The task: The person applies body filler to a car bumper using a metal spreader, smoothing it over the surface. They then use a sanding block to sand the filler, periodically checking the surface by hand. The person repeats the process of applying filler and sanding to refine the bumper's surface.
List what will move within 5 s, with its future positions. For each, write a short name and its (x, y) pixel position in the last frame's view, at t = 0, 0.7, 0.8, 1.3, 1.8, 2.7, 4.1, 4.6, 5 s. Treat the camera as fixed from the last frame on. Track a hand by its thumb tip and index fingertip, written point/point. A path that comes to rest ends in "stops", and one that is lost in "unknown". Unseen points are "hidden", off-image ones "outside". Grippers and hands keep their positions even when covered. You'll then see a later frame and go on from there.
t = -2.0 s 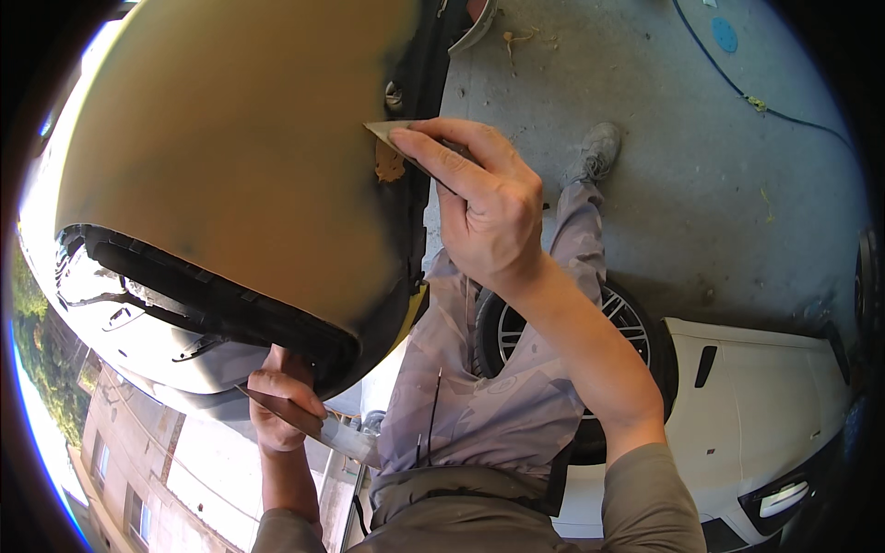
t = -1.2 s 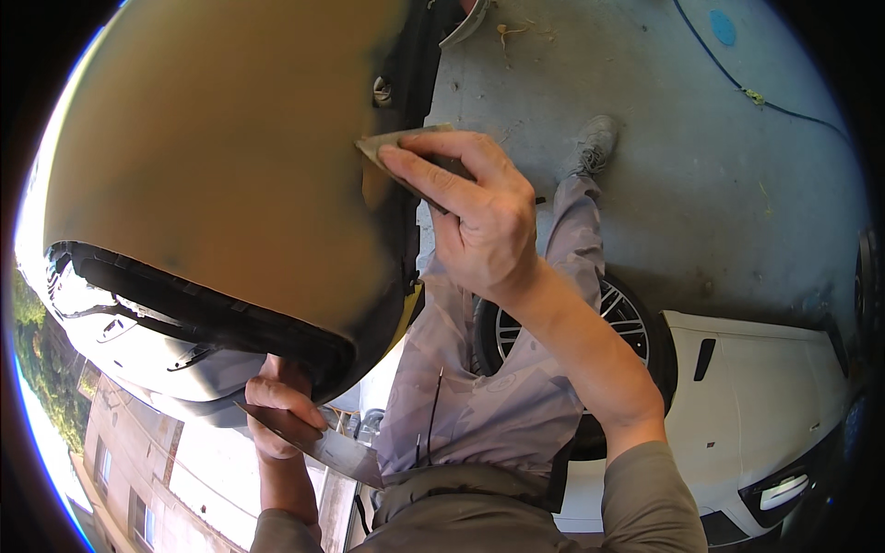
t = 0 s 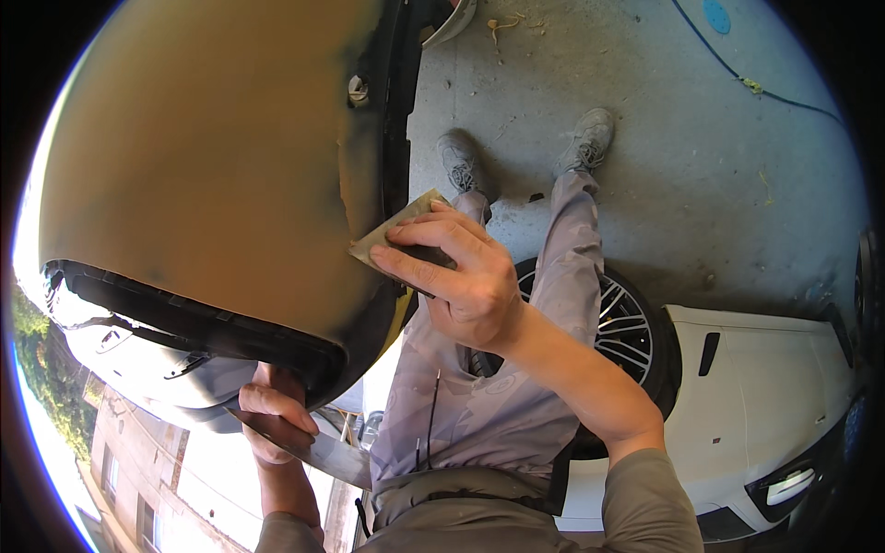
small metal filler spreader: (405, 236) (394, 179) (398, 212) (365, 107) (402, 238) (522, 319) (367, 112) (403, 220) (413, 115)
large rectangular metal scraper plate: (304, 445) (318, 456) (317, 454) (316, 449) (315, 453) (389, 400) (306, 437) (307, 448) (305, 436)
left hand: (298, 454)/(309, 430) (301, 459)/(316, 431) (301, 456)/(313, 430) (313, 448)/(313, 429) (324, 457)/(318, 434) (369, 422)/(387, 414) (309, 441)/(327, 432) (312, 459)/(322, 445) (303, 441)/(320, 434)
right hand: (425, 262)/(376, 248) (411, 214)/(366, 187) (413, 248)/(367, 226) (421, 130)/(376, 99) (414, 268)/(369, 252) (498, 384)/(475, 363) (437, 145)/(378, 113) (407, 258)/(365, 245) (471, 143)/(426, 118)

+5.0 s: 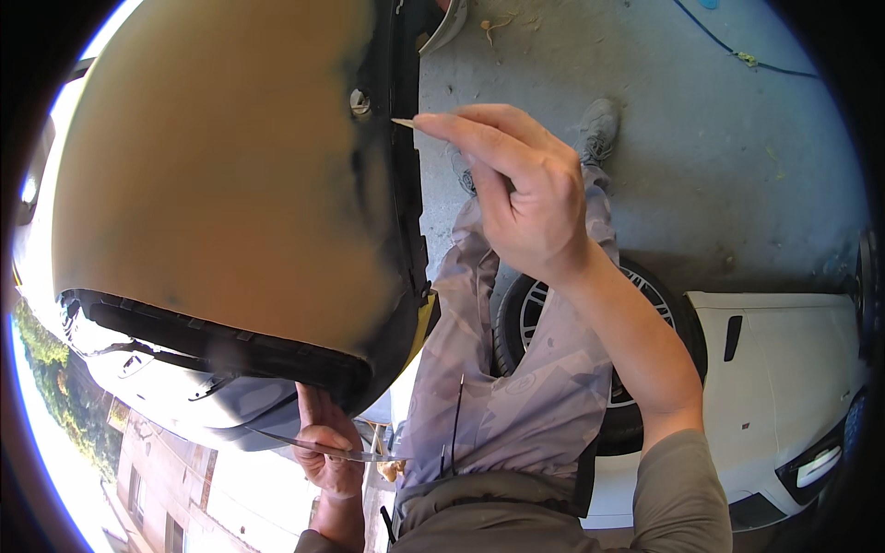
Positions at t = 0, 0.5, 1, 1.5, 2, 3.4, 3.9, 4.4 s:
small metal filler spreader: (412, 124) (522, 247) outside hidden hidden hidden hidden hidden
large rectangular metal scraper plate: (332, 449) (342, 460) (526, 475) hidden hidden hidden hidden hidden
left hand: (329, 454)/(346, 446) (341, 483)/(348, 457) (466, 528)/(497, 497) unknown
right hand: (473, 146)/(425, 126) (551, 253)/(540, 245) outside unknown

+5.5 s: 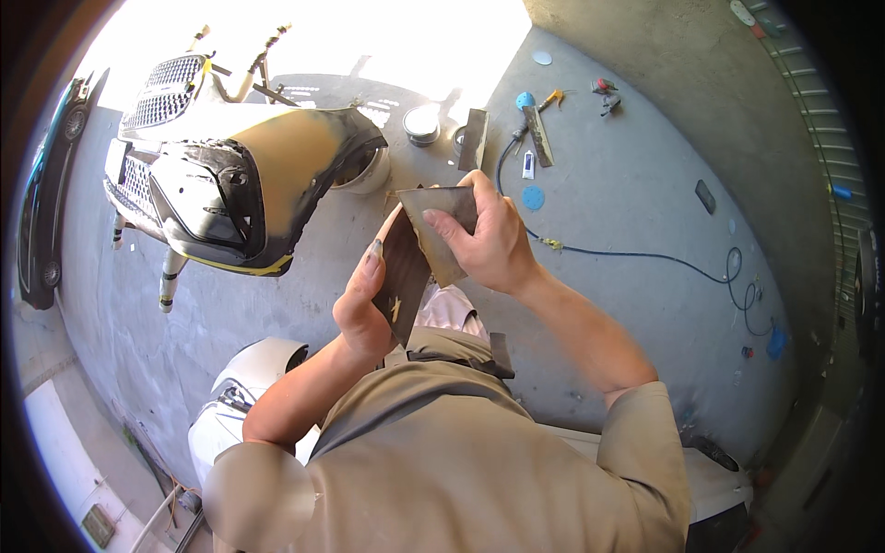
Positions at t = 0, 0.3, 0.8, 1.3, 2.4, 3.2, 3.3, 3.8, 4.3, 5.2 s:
small metal filler spreader: (440, 225) (427, 257) (458, 219) (450, 255) (435, 228) (531, 194) (498, 216) (468, 209) (451, 222) (509, 201)
large rectangular metal scraper plate: (401, 274) (393, 265) (397, 261) (384, 259) (375, 227) (413, 254) (415, 257) (423, 298) (363, 212) (394, 220)
left hand: (365, 254)/(418, 203) (368, 267)/(414, 203) (363, 293)/(424, 208) (343, 293)/(426, 195) (338, 262)/(387, 152) (390, 271)/(411, 190) (387, 265)/(414, 193) (411, 244)/(444, 242) (352, 204)/(341, 188) (374, 188)/(377, 185)
right hand: (420, 223)/(456, 204) (416, 229)/(447, 204) (443, 214)/(478, 200) (448, 239)/(475, 219) (412, 243)/(444, 214) (536, 171)/(531, 167) (498, 209)/(499, 196) (466, 206)/(476, 187) (455, 248)/(454, 212) (510, 222)/(489, 221)

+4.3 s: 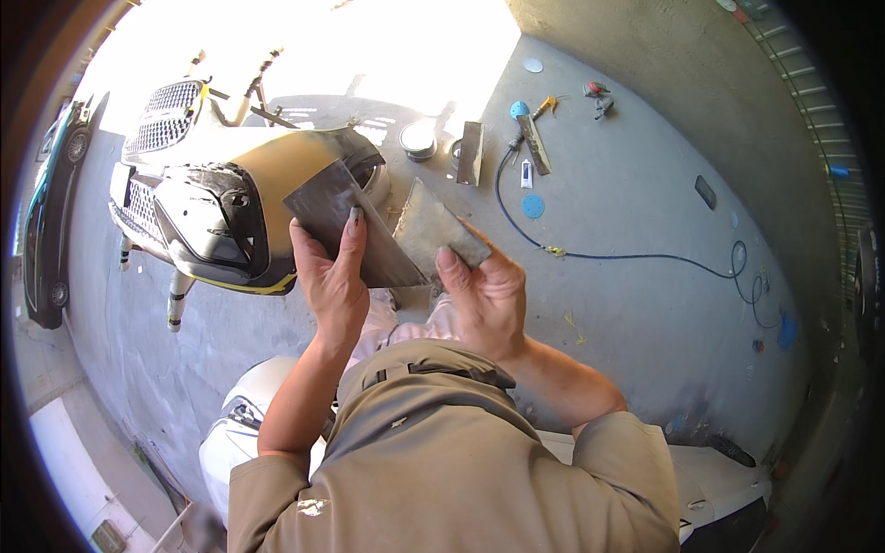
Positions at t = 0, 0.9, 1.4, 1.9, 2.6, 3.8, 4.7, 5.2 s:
small metal filler spreader: (437, 232) (493, 209) (443, 251) (467, 253) (505, 239) (526, 221) (491, 266) (512, 259)
large rectangular metal scraper plate: (354, 228) (384, 234) (380, 226) (382, 233) (400, 232) (448, 249) (433, 256) (499, 284)
left hand: (342, 221)/(332, 206) (363, 204)/(367, 201) (390, 219)/(370, 199) (381, 216)/(369, 193) (386, 211)/(414, 197) (434, 235)/(424, 207) (426, 239)/(424, 233) (665, 471)/(721, 474)
right hand: (442, 257)/(440, 222) (496, 229)/(475, 229) (437, 277)/(432, 257) (456, 275)/(447, 264) (506, 250)/(486, 234) (498, 227)/(529, 213) (499, 242)/(490, 240) (530, 242)/(521, 242)

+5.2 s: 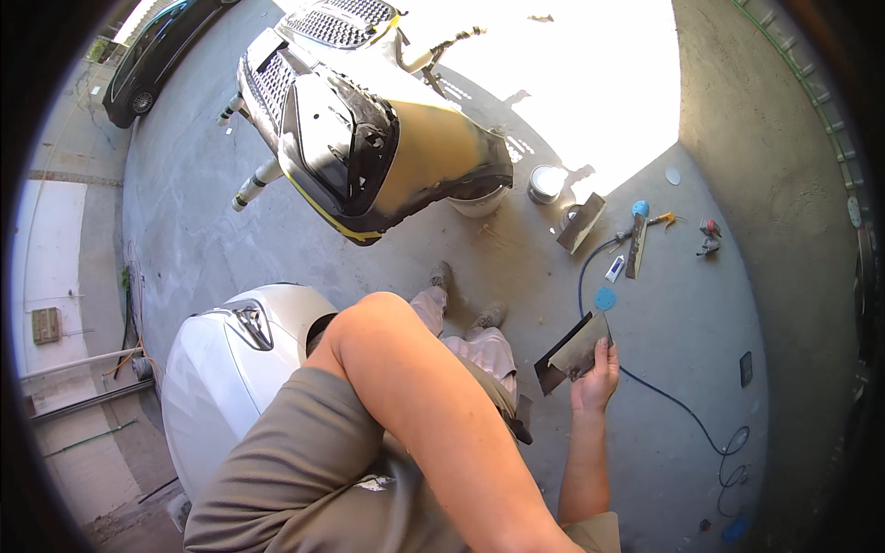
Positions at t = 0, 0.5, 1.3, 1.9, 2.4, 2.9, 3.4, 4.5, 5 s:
small metal filler spreader: (582, 346) (553, 318) (436, 218) (422, 163) (418, 172) (409, 192) (395, 207) (388, 208) (469, 296)
large rectangular metal scraper plate: (560, 359) (526, 322) (390, 298) (398, 314) (398, 315) (398, 315) (399, 318) (400, 317) (409, 303)
left hand: outside (515, 305)/(513, 294) (383, 287)/(378, 294) (392, 306)/(388, 309) (393, 308)/(389, 311) (393, 308)/(388, 312) (394, 312)/(390, 316) (394, 315)/(389, 318) (402, 294)/(398, 298)
right hand: (605, 341)/(598, 336) (574, 310)/(569, 298) (440, 216)/(459, 195) (424, 166)/(432, 140) (421, 174)/(430, 149) (412, 195)/(420, 172) (398, 211)/(404, 191) (411, 192)/(412, 186) (487, 256)/(478, 271)

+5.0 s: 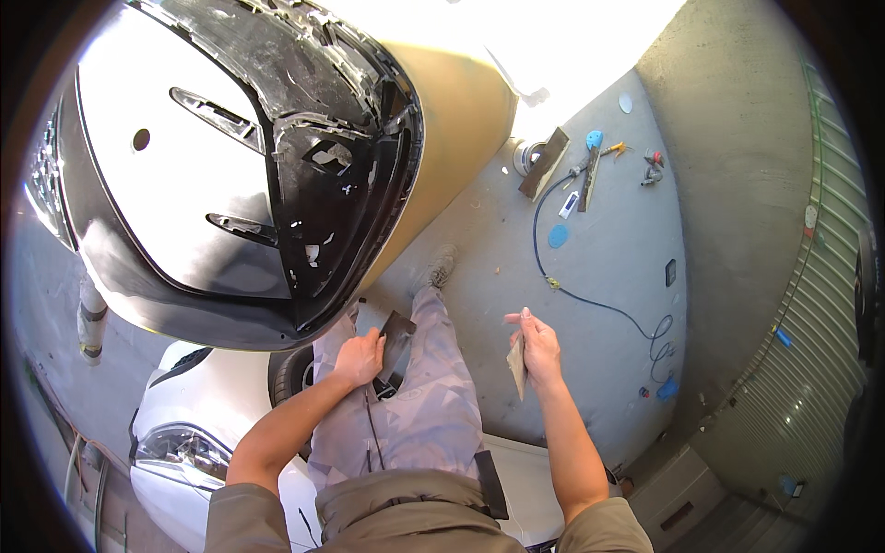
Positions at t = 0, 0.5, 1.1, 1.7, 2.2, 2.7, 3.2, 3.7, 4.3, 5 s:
small metal filler spreader: (517, 365) (506, 368) (546, 162) (488, 165) (443, 258) (491, 337) (580, 258) (583, 247) (577, 236) (573, 245)
large rectangular metal scraper plate: (394, 347) (420, 328) (510, 316) (465, 361) (438, 387) (440, 355) (564, 269) (567, 256) (559, 244) (556, 245)
left hand: (380, 339)/(374, 343) (398, 316)/(422, 322) (480, 320)/(490, 328) (439, 366)/(448, 372) (412, 389)/(420, 391) (406, 351)/(431, 342) (501, 224)/(474, 162) (512, 177)/(474, 90) (452, 117)/(426, 36) (459, 130)/(454, 64)
right hand: (528, 307)/(507, 316) (509, 330)/(505, 334) (563, 160)/(555, 111) (500, 159)/(491, 108) (463, 252)/(455, 216) (526, 336)/(515, 322) (592, 248)/(579, 240) (596, 234)/(582, 226) (592, 224)/(578, 218) (587, 236)/(574, 229)

